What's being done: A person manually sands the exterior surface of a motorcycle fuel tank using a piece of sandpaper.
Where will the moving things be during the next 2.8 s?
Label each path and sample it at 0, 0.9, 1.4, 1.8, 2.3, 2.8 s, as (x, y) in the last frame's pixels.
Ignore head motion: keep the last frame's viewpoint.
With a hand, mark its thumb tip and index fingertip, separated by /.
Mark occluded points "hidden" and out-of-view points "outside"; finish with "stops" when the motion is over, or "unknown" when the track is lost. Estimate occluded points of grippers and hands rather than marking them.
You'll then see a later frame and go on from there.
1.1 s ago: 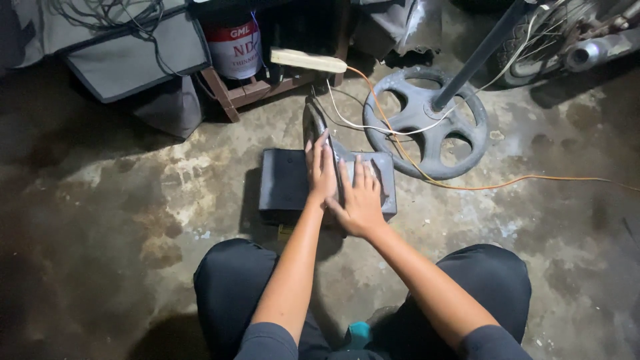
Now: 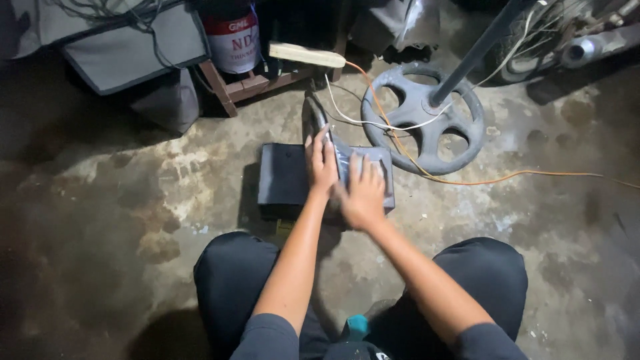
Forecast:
curved blue-gray motorcycle tank panel: (335, 158) (343, 162) (348, 172) (328, 169) (325, 165) (332, 168)
piece of sandpaper: (372, 172) (376, 183) (384, 191) (377, 186) (387, 189) (383, 193)
left hand: (328, 142)/(326, 126) (344, 147)/(325, 125) (340, 149)/(324, 127) (318, 155)/(297, 136) (313, 154)/(289, 140) (312, 152)/(295, 139)
right hand: (335, 185)/(353, 157) (357, 187)/(377, 172) (401, 173)/(381, 173) (390, 175)/(381, 188) (337, 195)/(373, 168) (336, 201)/(374, 177)

